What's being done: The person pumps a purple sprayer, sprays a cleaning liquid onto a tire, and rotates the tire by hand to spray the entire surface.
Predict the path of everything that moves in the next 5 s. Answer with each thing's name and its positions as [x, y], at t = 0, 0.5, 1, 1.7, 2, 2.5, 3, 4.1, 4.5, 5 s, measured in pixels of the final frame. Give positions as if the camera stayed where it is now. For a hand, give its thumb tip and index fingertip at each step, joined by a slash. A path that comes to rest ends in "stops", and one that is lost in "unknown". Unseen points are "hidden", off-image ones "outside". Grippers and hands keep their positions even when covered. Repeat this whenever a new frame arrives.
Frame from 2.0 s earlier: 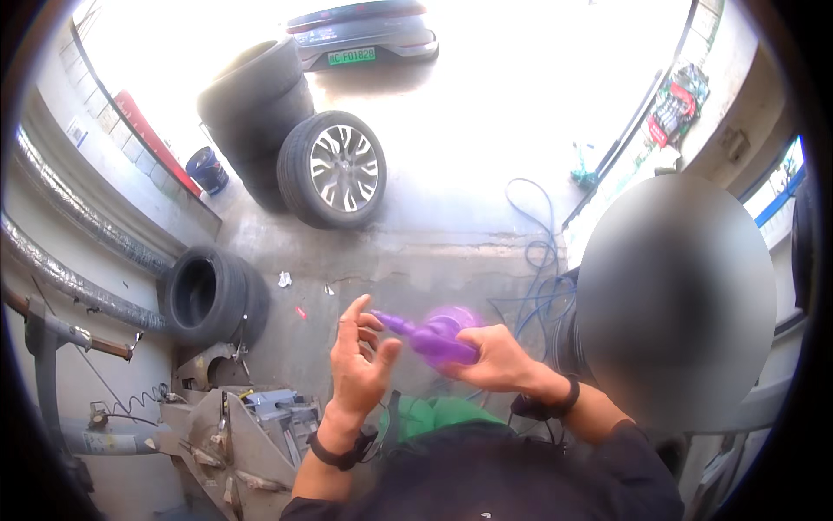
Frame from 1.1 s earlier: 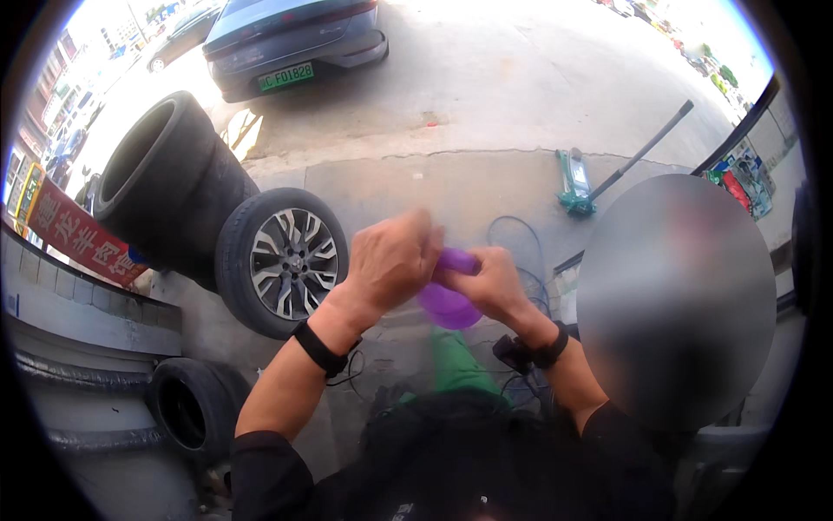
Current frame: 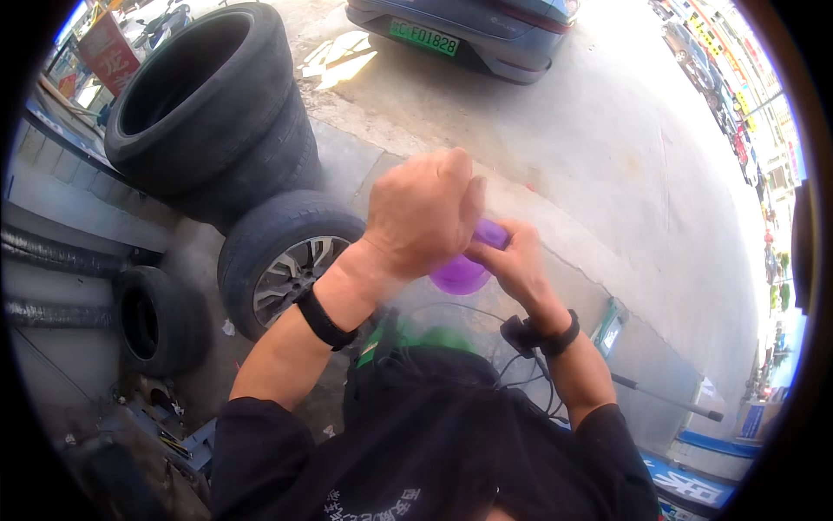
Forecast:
purple pump sprayer: [466, 264] [399, 180] [375, 171] [379, 173] [375, 160] [354, 162] [381, 162] [404, 165] [423, 170] [408, 183]
left hand: [479, 177]/[460, 183] [393, 179]/[380, 176] [378, 325]/[368, 333] [422, 345]/[423, 353] [453, 281]/[454, 291] [472, 249]/[457, 271] [464, 241]/[444, 268] [455, 245]/[437, 268] stops
right hand: [463, 247]/[467, 246] [403, 192]/[414, 190] [381, 169]/[400, 178] [386, 170]/[403, 170] [384, 151]/[400, 151] [364, 152]/[380, 152] [395, 150]/[409, 150] [416, 153]/[429, 157] [436, 170]/[444, 164] [427, 179]/[432, 178]

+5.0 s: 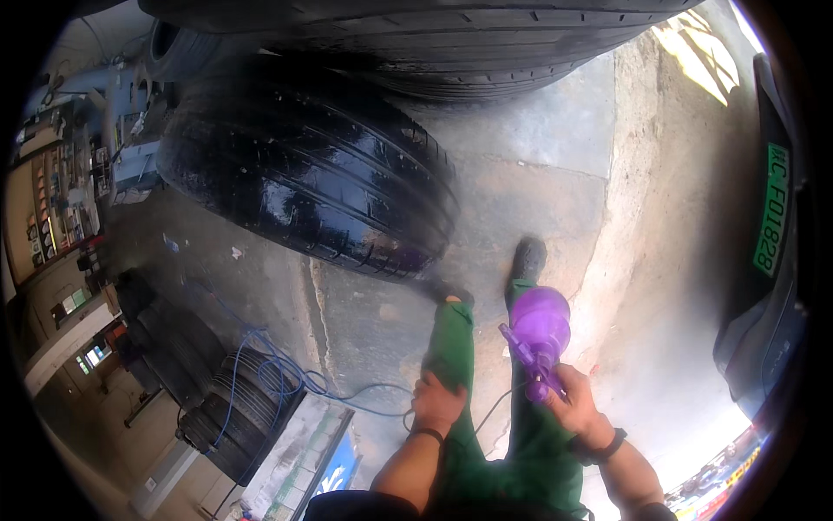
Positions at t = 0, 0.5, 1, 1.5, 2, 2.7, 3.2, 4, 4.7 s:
purple pump sprayer: [539, 333] [547, 345] [543, 326] [553, 336] [550, 329] [549, 333] [501, 332] [348, 246] [218, 252]
right hand: [536, 392]/[548, 378] [544, 390]/[559, 385] [530, 386]/[547, 374] [543, 374]/[555, 377] [543, 374]/[556, 376] [563, 375]/[564, 383] [517, 426]/[545, 401] [348, 277]/[424, 320] [172, 178]/[271, 267]

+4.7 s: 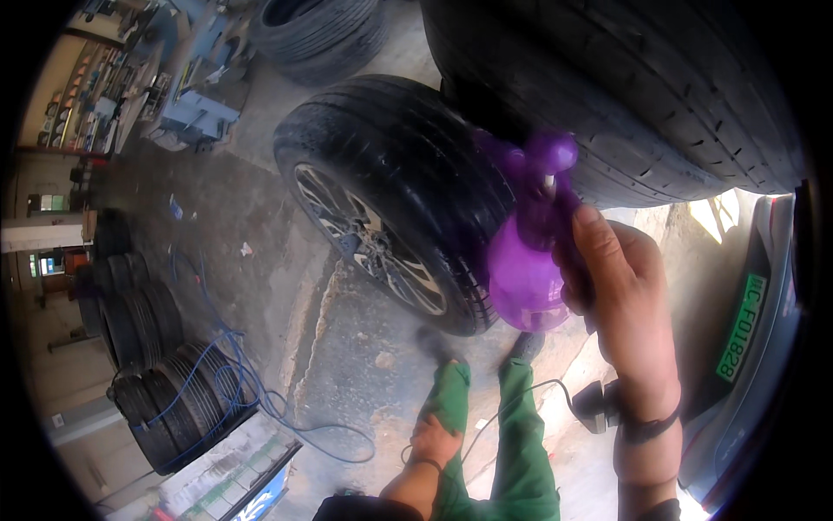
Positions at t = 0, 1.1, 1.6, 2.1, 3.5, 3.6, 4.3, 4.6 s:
purple pump sprayer: [534, 247] [551, 402] [556, 395] [558, 400] [586, 378] [580, 369] [560, 371] [557, 352]
left hand: [457, 431]/[427, 417] [436, 440]/[413, 421] [439, 455]/[417, 436] [436, 457]/[418, 433] [435, 453]/[416, 428] stops
right hand: [583, 200]/[558, 269] [531, 435]/[534, 440] [532, 411]/[531, 418] [520, 419]/[522, 419] [561, 383]/[551, 385] [556, 374]/[547, 376] [544, 380]/[543, 383] [540, 369]/[541, 366]

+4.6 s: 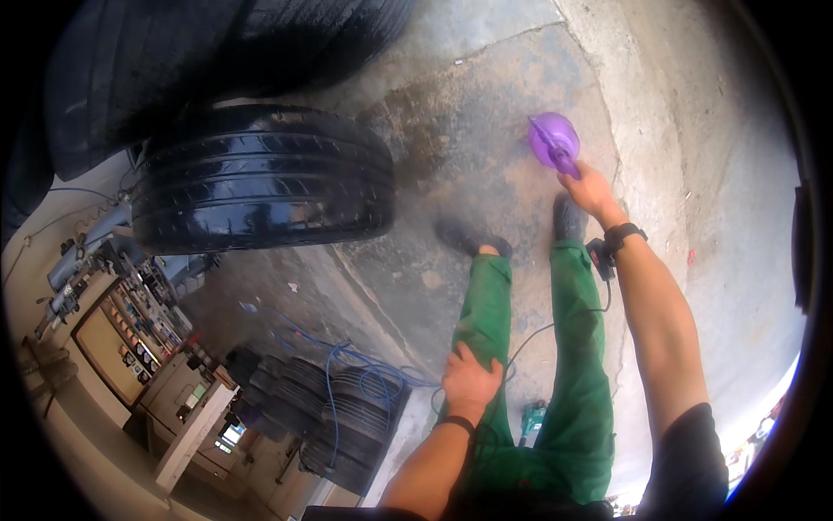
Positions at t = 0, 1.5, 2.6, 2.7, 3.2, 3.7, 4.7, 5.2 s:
purple pump sprayer: [553, 141] [533, 162] [533, 162] [533, 162] [533, 162] [533, 162] [568, 152] [580, 195]
tire on alloy wheel: [263, 178] [242, 177] [256, 175] [263, 176] [303, 151] [326, 140] [316, 153] [316, 153]
left hand: [495, 362]/[457, 344] [492, 343]/[457, 334] [487, 338]/[457, 330] [488, 340]/[456, 330] [493, 345]/[461, 335] [492, 349]/[461, 339] stops
right hand: [560, 175]/[567, 168] [204, 250]/[179, 203] [258, 235]/[238, 189] [284, 228]/[266, 173] [443, 166]/[445, 83] [509, 132]/[495, 59] [577, 192]/[585, 185] [609, 205]/[601, 219]

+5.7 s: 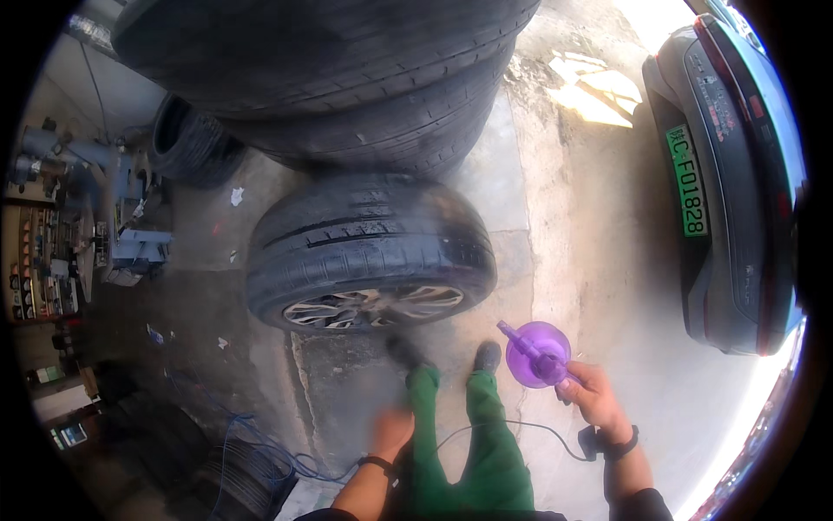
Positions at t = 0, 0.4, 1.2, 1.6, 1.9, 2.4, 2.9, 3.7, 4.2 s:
purple pump sprayer: [539, 356] [557, 338] [539, 267] [552, 253] [503, 232] [490, 246] [524, 304] [586, 315] [587, 315]
left hand: [416, 414]/[397, 409] [310, 423]/[310, 422] outside outside [391, 520]/outside outside outside outside/[375, 520] outside
right hand: [558, 381]/[557, 389] [581, 338]/[584, 365] [548, 293]/[567, 298] [550, 260]/[567, 279] [500, 226]/[523, 249] [481, 235]/[505, 259] [535, 315]/[548, 323] [595, 340]/[607, 347] [592, 336]/[601, 345]

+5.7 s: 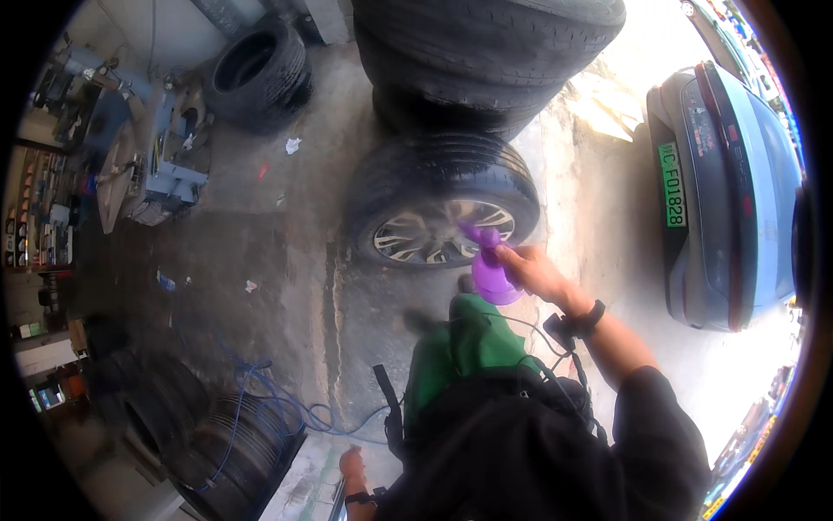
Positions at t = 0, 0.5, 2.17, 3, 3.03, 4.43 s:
purple pump sprayer: [493, 268] [461, 253] [311, 213] [302, 156] [304, 154] [270, 201]
left hand: [361, 453]/[363, 451] [288, 409]/[287, 410] [241, 168]/[241, 166] stops
right hand: [498, 248]/[504, 272] [475, 225]/[463, 255] [305, 219]/[290, 227] [292, 164]/[283, 163] [294, 163]/[285, 162] [246, 214]/[246, 205]

